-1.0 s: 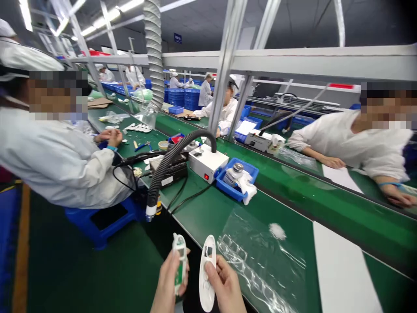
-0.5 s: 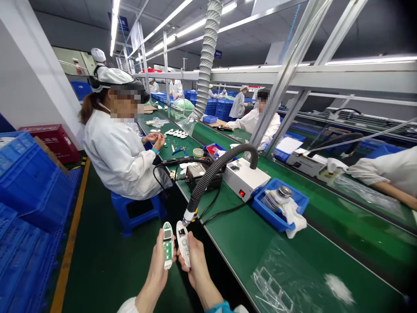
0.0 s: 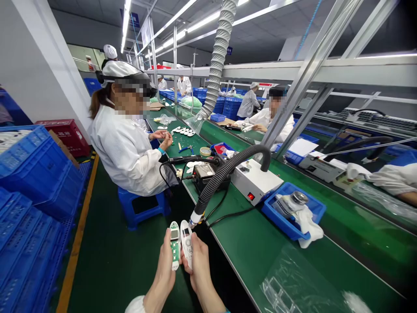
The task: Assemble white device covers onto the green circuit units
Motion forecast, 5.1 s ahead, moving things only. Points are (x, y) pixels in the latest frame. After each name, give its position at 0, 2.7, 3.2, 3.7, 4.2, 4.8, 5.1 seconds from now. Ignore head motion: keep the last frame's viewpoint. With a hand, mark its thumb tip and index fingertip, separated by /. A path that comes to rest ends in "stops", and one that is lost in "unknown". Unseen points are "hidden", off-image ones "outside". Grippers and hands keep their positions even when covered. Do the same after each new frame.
white device body with green circuit board: (175, 245) hidden outside outside outside outside outside
white device cover with buttons: (187, 243) hidden outside outside outside outside outside

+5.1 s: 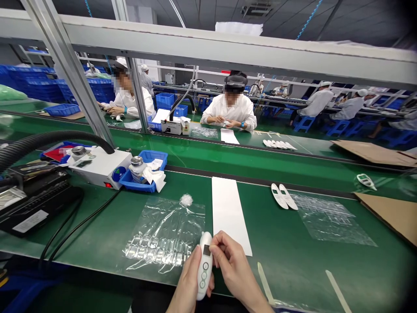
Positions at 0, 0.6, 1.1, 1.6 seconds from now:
white device cover with buttons: (205, 266) (205, 267) (201, 267) (196, 269)
left hand: (199, 243)/(212, 264) (198, 244)/(211, 261) (200, 249)/(207, 265) (193, 250)/(202, 254)
right hand: (211, 242)/(215, 256) (210, 244)/(213, 256) (205, 247)/(202, 238) (192, 242)/(192, 251)

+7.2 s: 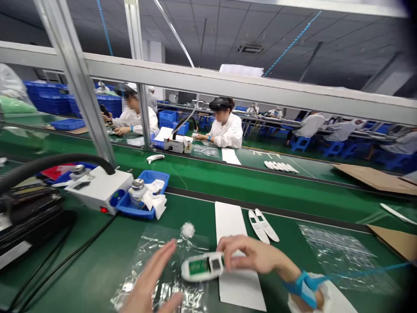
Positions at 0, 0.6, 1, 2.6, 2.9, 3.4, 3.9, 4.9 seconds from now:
white device body with green circuit board: (203, 266) (166, 295) (143, 282) hidden outside outside outside outside
white device cover with buttons: (258, 227) (258, 227) (258, 227) hidden outside outside outside outside
left hand: (185, 298)/(180, 251) (173, 303)/(171, 278) (150, 287)/(149, 269) unknown
right hand: (230, 261)/(229, 270) (176, 291)/(178, 297) (182, 250)/(182, 257) (152, 284)/(148, 292) (147, 291)/(145, 303) outside outside outside

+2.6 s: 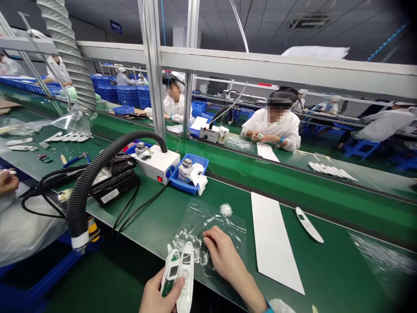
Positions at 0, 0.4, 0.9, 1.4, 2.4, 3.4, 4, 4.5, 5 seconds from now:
white device body with green circuit board: hidden (166, 272) (168, 276) (169, 276) (81, 285) (43, 304) (97, 295) (105, 298) (124, 298)
white device cover with buttons: hidden (184, 277) (189, 283) (189, 284) (161, 275) (92, 276) (151, 288) (164, 293) (163, 293)
right hand: (205, 238)/(201, 243) (200, 242)/(199, 250) (192, 254)/(195, 268) (192, 258)/(199, 264) (135, 274)/(136, 279) (75, 257)/(65, 285) (139, 278)/(124, 291) (156, 286)/(139, 292) (156, 295)/(147, 285)

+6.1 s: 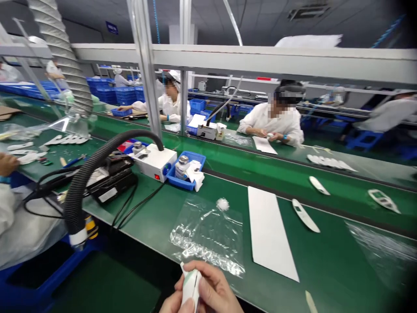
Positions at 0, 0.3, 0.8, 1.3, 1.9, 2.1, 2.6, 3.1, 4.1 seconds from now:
white device body with green circuit board: (189, 291) (217, 288) (256, 261) (254, 259) (247, 264) (243, 265) (241, 267) (239, 263) (237, 219)
white device cover with buttons: (195, 293) (223, 292) (261, 264) (258, 261) (250, 265) (247, 266) (244, 268) (243, 265) (238, 216)
right hand: (200, 280)/(185, 268) (229, 282)/(213, 271) (270, 246)/(263, 245) (268, 243)/(267, 248) (259, 252)/(261, 264) (253, 248)/(254, 259) (252, 248)/(253, 259) (248, 247)/(249, 260) (251, 203)/(246, 208)

